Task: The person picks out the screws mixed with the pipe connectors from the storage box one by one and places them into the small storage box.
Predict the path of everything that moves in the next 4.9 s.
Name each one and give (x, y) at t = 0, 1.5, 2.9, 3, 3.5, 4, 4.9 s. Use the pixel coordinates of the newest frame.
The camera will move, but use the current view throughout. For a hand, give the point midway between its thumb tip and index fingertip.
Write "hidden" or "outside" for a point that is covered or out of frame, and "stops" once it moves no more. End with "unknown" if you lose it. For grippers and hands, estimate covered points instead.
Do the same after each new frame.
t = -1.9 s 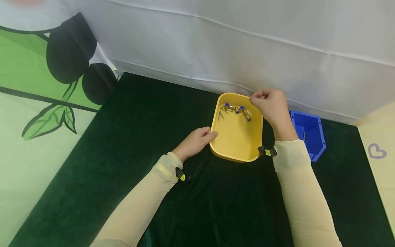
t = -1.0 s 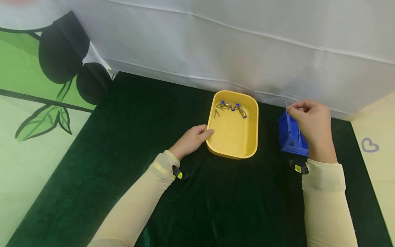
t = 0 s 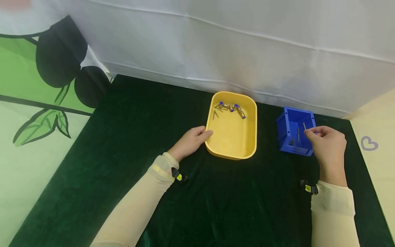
right hand: (301, 131) (296, 132) (245, 99) (242, 97) (226, 95) (217, 97) (214, 115)

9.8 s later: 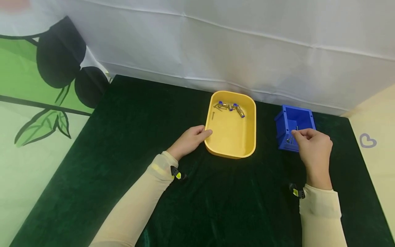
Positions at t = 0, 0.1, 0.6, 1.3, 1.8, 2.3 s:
right hand: (288, 132) (284, 131) (266, 120) (244, 101) (227, 101) (214, 101)

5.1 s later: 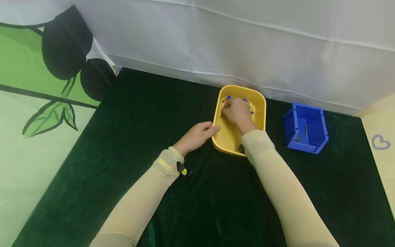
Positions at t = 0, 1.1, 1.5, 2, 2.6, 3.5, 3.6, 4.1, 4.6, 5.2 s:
thin metal screw: (222, 114) (222, 116) (224, 110) (224, 109) (237, 105) (276, 113) (283, 115) (305, 124) (310, 130) hidden
right hand: (218, 111) (219, 112) (220, 108) (222, 106) (235, 100) (275, 108) (281, 110) (304, 119) (312, 125) (311, 126)

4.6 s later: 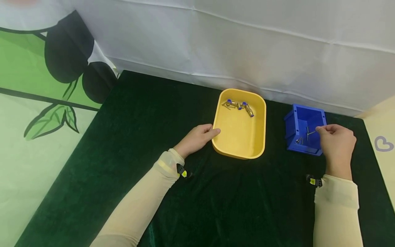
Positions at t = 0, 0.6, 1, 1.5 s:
right hand: (313, 127) (313, 128) (314, 124) (293, 115)

